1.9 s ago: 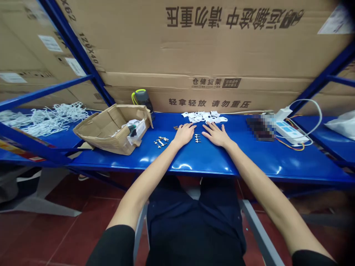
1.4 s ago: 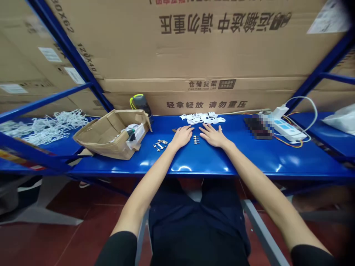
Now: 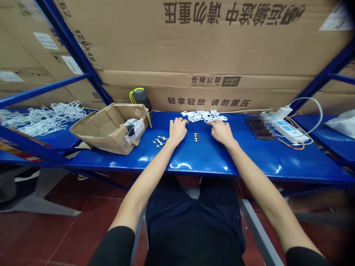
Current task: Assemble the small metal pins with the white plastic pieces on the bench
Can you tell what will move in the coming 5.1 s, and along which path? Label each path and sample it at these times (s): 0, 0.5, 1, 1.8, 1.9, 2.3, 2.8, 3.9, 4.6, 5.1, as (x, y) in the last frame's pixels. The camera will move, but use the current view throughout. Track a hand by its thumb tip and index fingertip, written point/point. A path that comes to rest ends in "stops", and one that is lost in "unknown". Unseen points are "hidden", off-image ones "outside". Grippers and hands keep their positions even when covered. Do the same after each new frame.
left hand: (182, 125)/(188, 124) (178, 125)/(180, 124) (170, 119)/(172, 121) (191, 128)/(192, 130) (199, 125)/(200, 126) (205, 122)/(202, 123) (199, 125)/(200, 126) (202, 126)/(203, 127) stops
right hand: (212, 126)/(208, 124) (189, 142)/(188, 129) (162, 151)/(162, 136) (210, 124)/(205, 124) (206, 126)/(203, 124) (205, 125)/(203, 125) (214, 126)/(212, 127) (207, 128)/(206, 128) stops

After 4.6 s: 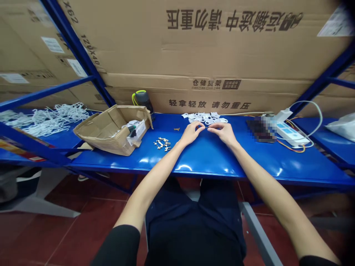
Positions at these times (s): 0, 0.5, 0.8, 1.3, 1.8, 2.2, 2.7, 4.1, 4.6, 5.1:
small metal pin: (206, 128) (206, 127) (206, 129) (206, 130) (207, 129) (202, 137) (196, 145) stops
small white plastic piece: (208, 128) (208, 127) (207, 129) (207, 129) (207, 129) (201, 137) (195, 145) stops
left hand: (204, 127)/(205, 128) (204, 128)/(205, 129) (204, 129)/(205, 130) (207, 130)/(207, 131) (206, 129)/(205, 130) (198, 131)/(200, 132) (195, 129)/(199, 129) (180, 128)/(181, 127) (183, 128)/(184, 129) (199, 132)/(206, 131)
right hand: (207, 128)/(209, 128) (207, 128)/(208, 128) (208, 129)/(207, 130) (207, 130)/(205, 131) (208, 128)/(207, 131) (203, 137)/(203, 139) (197, 144)/(197, 145) (215, 130)/(216, 131) stops

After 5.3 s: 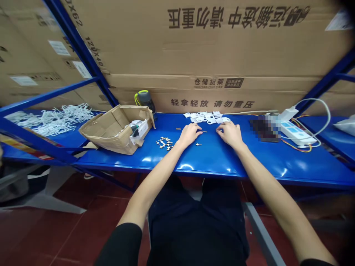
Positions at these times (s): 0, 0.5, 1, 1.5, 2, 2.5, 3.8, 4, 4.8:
right hand: (218, 130)/(217, 132) (212, 132)/(211, 133) (209, 131)/(209, 130) (210, 129)/(209, 129) (209, 128)/(211, 128) (210, 126)/(211, 126) (200, 139)/(199, 140) (206, 132)/(205, 132) (208, 129)/(209, 128)

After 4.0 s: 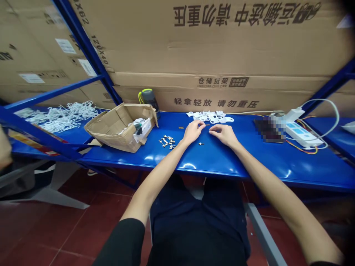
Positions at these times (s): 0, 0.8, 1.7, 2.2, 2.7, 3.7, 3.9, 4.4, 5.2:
small metal pin: (206, 125) (209, 128) (210, 129) (210, 131) (203, 138) (201, 141) stops
small white plastic piece: hidden (211, 128) (210, 129) (210, 131) (202, 138) hidden hidden hidden hidden
left hand: (204, 125)/(205, 127) (208, 127)/(208, 129) (208, 129)/(210, 130) (208, 130)/(209, 132) (200, 129)/(203, 129) (201, 128)/(202, 125) (201, 128)/(202, 125) (201, 128)/(202, 126) (190, 127)/(195, 123)
right hand: (209, 132)/(208, 132) (211, 129)/(212, 128) (210, 130)/(209, 128) (210, 131)/(210, 133) (205, 138)/(205, 139) (206, 135)/(205, 128) (206, 135)/(205, 128) (208, 134)/(205, 129) (232, 122)/(226, 121)

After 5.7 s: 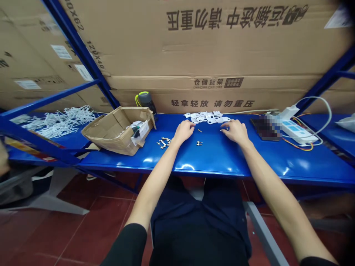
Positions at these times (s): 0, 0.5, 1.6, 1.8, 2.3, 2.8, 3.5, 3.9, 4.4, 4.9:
small metal pin: (200, 131) (204, 131) (207, 130) (207, 130) (206, 129) (206, 132) (199, 139) (207, 130) (206, 129) (206, 126)
small white plastic piece: (221, 130) hidden (208, 130) (207, 130) (206, 131) (206, 132) (198, 139) hidden hidden hidden
left hand: (193, 127)/(196, 126) (202, 130)/(202, 131) (205, 128)/(206, 130) (206, 129)/(207, 130) (207, 128)/(206, 130) (205, 132)/(204, 133) (198, 130)/(200, 131) (206, 129)/(206, 130) (206, 130)/(206, 131) (204, 126)/(205, 128)
right hand: (222, 129)/(221, 127) (218, 130)/(217, 131) (206, 130)/(209, 130) (206, 131)/(209, 131) (207, 129)/(207, 129) (208, 132)/(207, 134) (201, 139)/(200, 141) (207, 130)/(207, 132) (205, 129)/(205, 131) (208, 128)/(210, 125)

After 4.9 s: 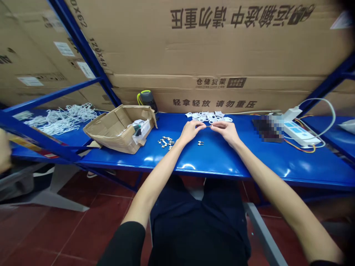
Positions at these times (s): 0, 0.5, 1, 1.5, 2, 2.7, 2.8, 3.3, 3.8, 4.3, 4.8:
small metal pin: (208, 126) (208, 127) (208, 128) (208, 128) (209, 128) (207, 131) (206, 132) (201, 139) stops
small white plastic piece: hidden (209, 127) (209, 128) (209, 128) (209, 128) (208, 131) (206, 132) (200, 139) stops
left hand: (206, 126)/(207, 127) (206, 127)/(208, 129) (206, 127)/(207, 129) (207, 128)/(208, 130) (207, 127)/(208, 129) (206, 130)/(207, 131) (205, 132)/(205, 132) (200, 130)/(202, 129) (203, 131)/(202, 127) (202, 131)/(202, 127) (194, 131)/(191, 126)
right hand: (210, 128)/(212, 125) (209, 129)/(210, 127) (209, 129)/(210, 127) (210, 129)/(208, 128) (208, 128)/(209, 126) (209, 131)/(209, 133) (209, 132)/(208, 134) (203, 139)/(203, 141) (205, 135)/(203, 128) (205, 136)/(202, 130) (220, 127)/(220, 125)

